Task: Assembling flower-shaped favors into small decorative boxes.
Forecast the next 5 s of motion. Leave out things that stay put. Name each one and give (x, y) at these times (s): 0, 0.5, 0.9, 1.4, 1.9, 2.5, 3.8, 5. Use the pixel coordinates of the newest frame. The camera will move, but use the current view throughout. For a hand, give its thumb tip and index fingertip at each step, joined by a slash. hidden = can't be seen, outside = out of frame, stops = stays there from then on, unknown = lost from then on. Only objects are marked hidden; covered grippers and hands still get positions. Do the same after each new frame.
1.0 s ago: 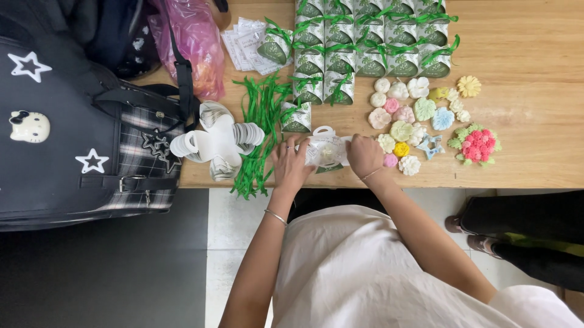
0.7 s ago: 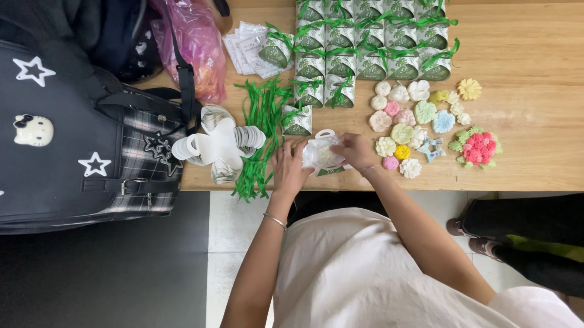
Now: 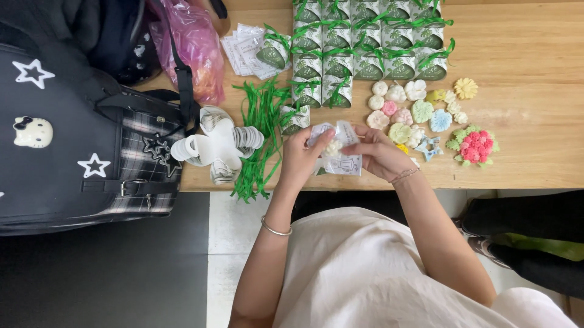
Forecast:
white printed sachet: (336, 151) (322, 140) (318, 132) (314, 130) (288, 125) (273, 139) (282, 146) (281, 147)
small cream flower favor in clear wrapper: (333, 147) (321, 142) (322, 139) (328, 143) (341, 130) (360, 126) (357, 120) (346, 125)
left hand: (331, 133)/(329, 132) (317, 131)/(316, 128) (312, 134)/(305, 122) (310, 128)/(300, 116) (270, 125)/(262, 108) (258, 141)/(237, 116) (267, 145)/(258, 122) (267, 146)/(258, 122)
right hand: (347, 150)/(338, 132) (353, 139)/(359, 135) (368, 124)/(344, 124) (344, 147)/(335, 132) (351, 142)/(342, 118) (375, 128)/(358, 118) (373, 116)/(351, 119) (352, 140)/(352, 117)

